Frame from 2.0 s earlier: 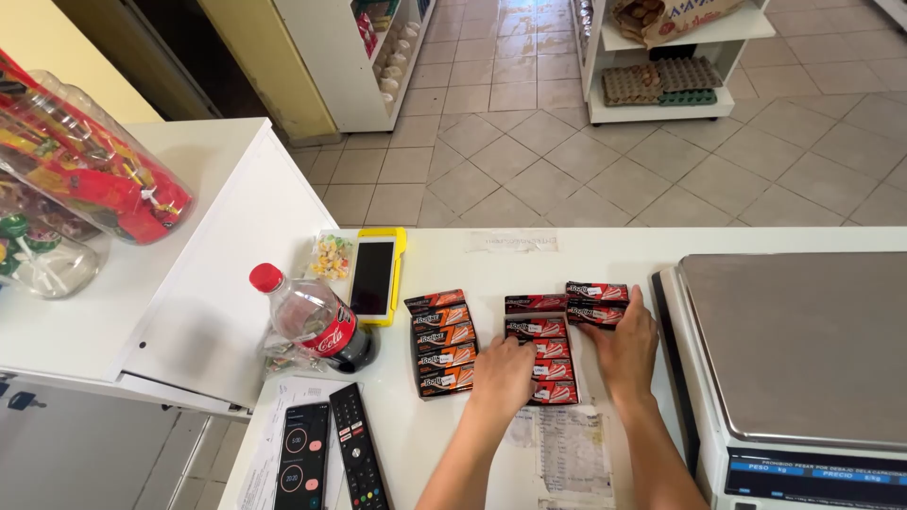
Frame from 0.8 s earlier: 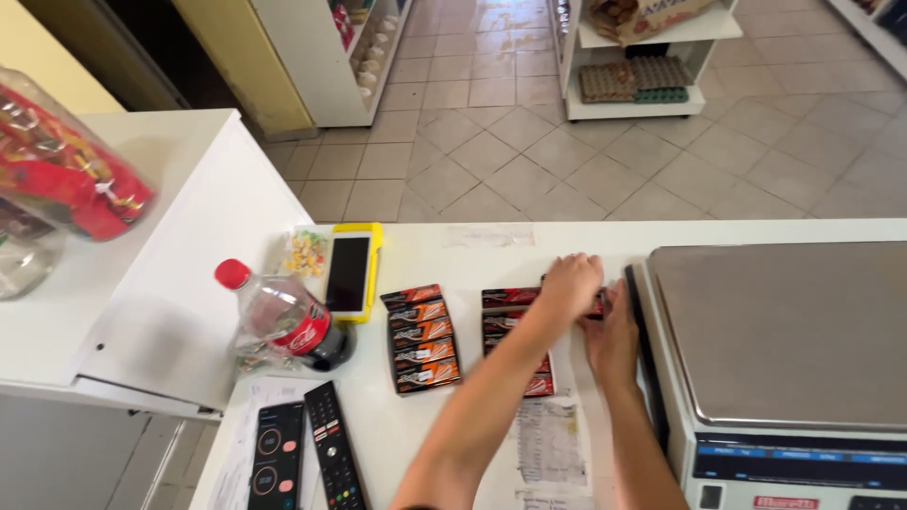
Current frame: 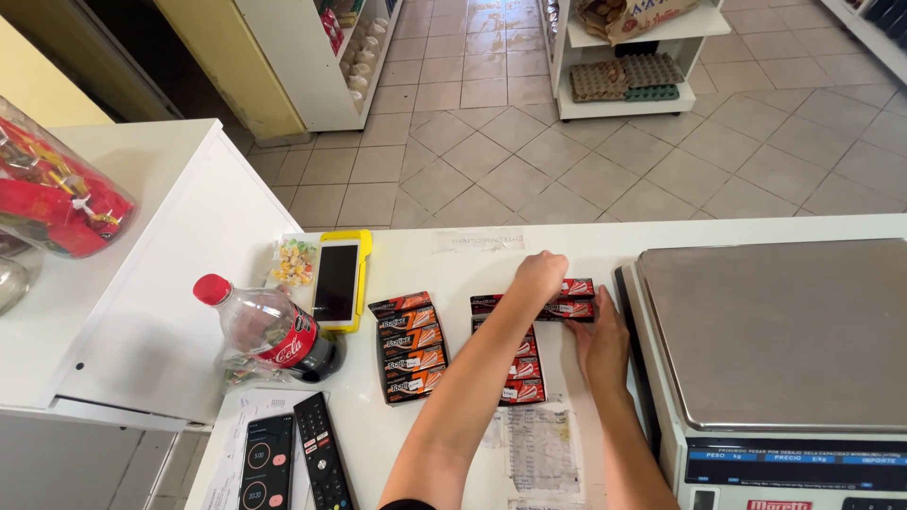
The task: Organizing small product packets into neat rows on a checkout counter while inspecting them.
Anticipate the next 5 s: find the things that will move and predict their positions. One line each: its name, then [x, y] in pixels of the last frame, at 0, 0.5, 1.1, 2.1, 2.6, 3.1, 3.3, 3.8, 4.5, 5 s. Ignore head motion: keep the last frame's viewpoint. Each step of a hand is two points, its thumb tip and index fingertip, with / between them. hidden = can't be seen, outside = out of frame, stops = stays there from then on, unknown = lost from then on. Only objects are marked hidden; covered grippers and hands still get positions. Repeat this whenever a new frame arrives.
red and black Topline gum pack: [497, 329] [497, 329] [497, 329] [497, 329] [502, 326] [501, 325] [505, 322] [509, 324] [525, 331] [517, 323]
left hand: [544, 297]/[551, 284] [547, 307]/[549, 285] [549, 299]/[552, 281] [524, 289]/[517, 290] [492, 342]/[495, 322] [483, 341]/[495, 326] [496, 330]/[498, 318] [484, 345]/[474, 312] [492, 357]/[480, 325] [486, 348]/[471, 316]
right hand: [565, 324]/[600, 288] [566, 323]/[595, 290] [561, 324]/[597, 290] [561, 321]/[604, 289] [526, 349]/[529, 333] [525, 346]/[531, 323] [525, 335]/[523, 323] [577, 330]/[578, 292] [602, 346]/[615, 301] [596, 341]/[605, 317]

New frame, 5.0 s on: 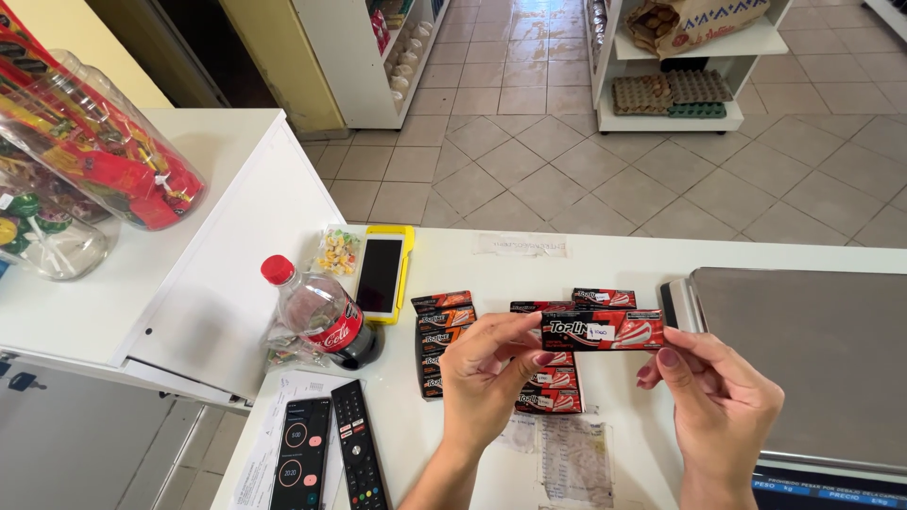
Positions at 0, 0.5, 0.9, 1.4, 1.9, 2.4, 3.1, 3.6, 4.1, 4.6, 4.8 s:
red and black Topline gum pack: [602, 330] [603, 330] [604, 331] [605, 332] [606, 331] [604, 332] [605, 334] [605, 334] [605, 335] [576, 357] [558, 353]
left hand: [548, 353]/[537, 320] [548, 355]/[538, 322] [549, 355]/[540, 320] [549, 354]/[540, 320] [550, 354]/[541, 321] [550, 355]/[541, 322] [551, 356]/[542, 324] [550, 357]/[541, 322] [552, 356]/[542, 323] [557, 367]/[579, 326] [561, 359]/[565, 363]
right hand: [660, 356]/[669, 333] [658, 355]/[669, 336] [659, 355]/[668, 336] [659, 355]/[670, 335] [660, 355]/[669, 335] [661, 355]/[670, 336] [664, 354]/[671, 337] [664, 356]/[670, 337] [663, 354]/[668, 338] [602, 377]/[609, 367] [586, 371]/[575, 346]

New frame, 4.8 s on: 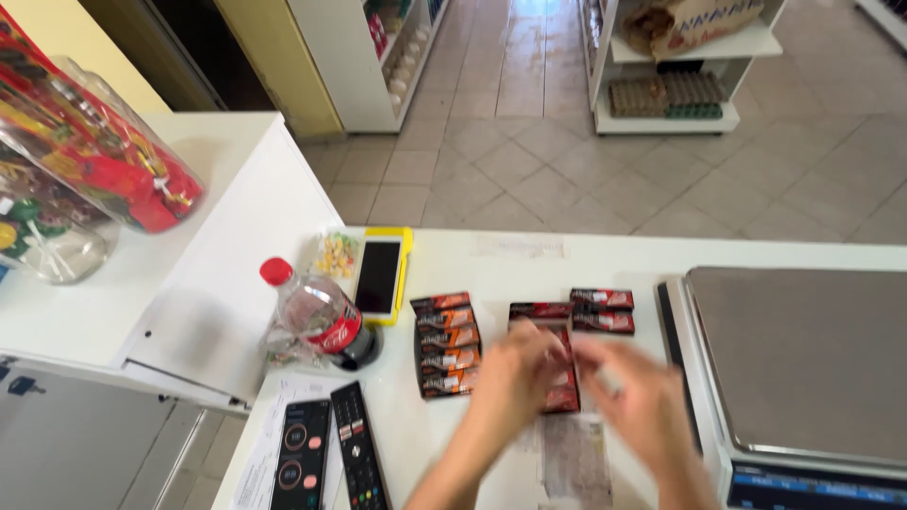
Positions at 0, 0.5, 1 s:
red and black Topline gum pack: [556, 351] [555, 373] [561, 363]
left hand: [559, 359]/[563, 363] [551, 434]/[544, 378] [521, 374]/[536, 370]
right hand: [584, 370]/[573, 345] [592, 385]/[575, 388] [624, 381]/[584, 350]

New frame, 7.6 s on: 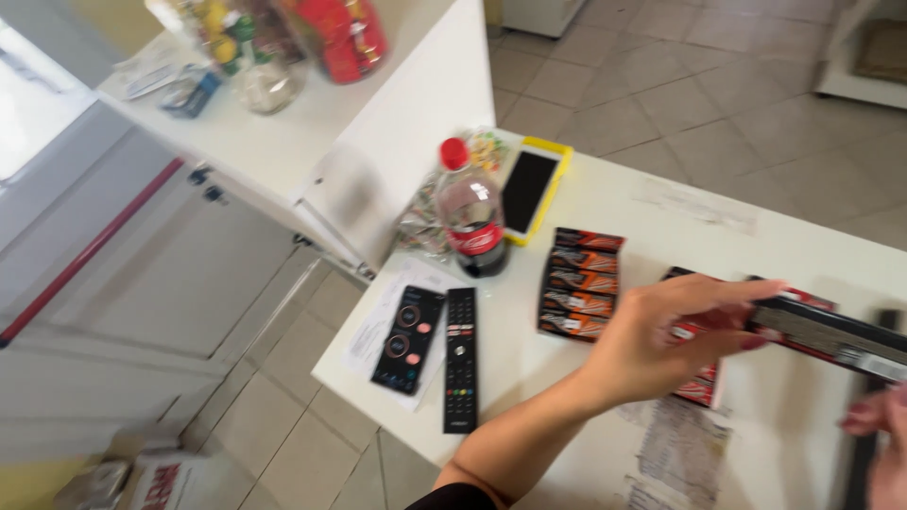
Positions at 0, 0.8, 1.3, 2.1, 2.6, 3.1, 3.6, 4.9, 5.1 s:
right hand: [893, 398]/[855, 412] [891, 394]/outside [902, 394]/outside stops

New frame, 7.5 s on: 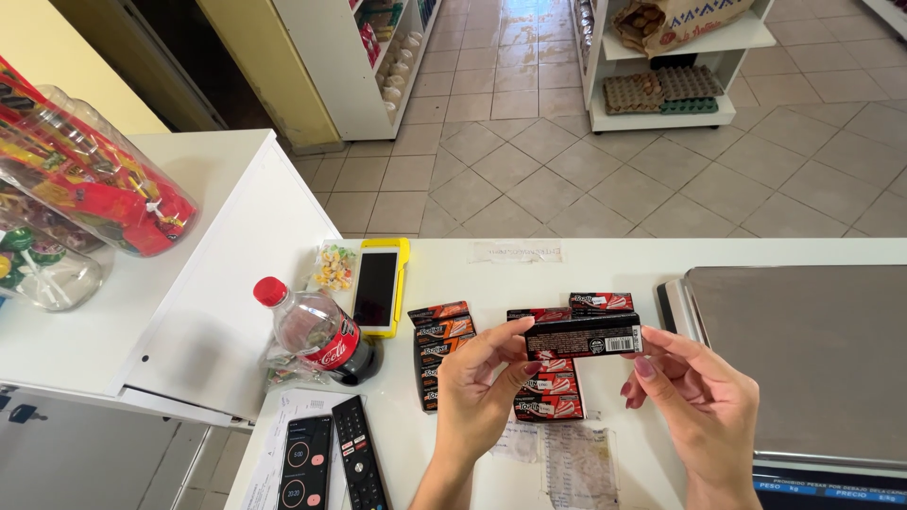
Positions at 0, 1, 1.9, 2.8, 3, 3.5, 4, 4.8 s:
red and black Topline gum pack: [582, 337] [591, 343] [639, 367] [599, 322] [599, 323] [599, 323] [610, 323] [607, 324]
left hand: [533, 363]/[530, 324] [549, 374]/[541, 342] [597, 391]/[596, 349] [532, 397]/[538, 401] [531, 400]/[538, 404] [551, 395]/[549, 388] [613, 359]/[606, 290] [588, 355]/[579, 292]
right hand: [638, 368]/[644, 333] [644, 365]/[649, 333] [627, 389]/[613, 334] [613, 341]/[605, 312] [608, 338]/[610, 320] [588, 340]/[626, 305] [615, 339]/[649, 310] [603, 351]/[641, 309]

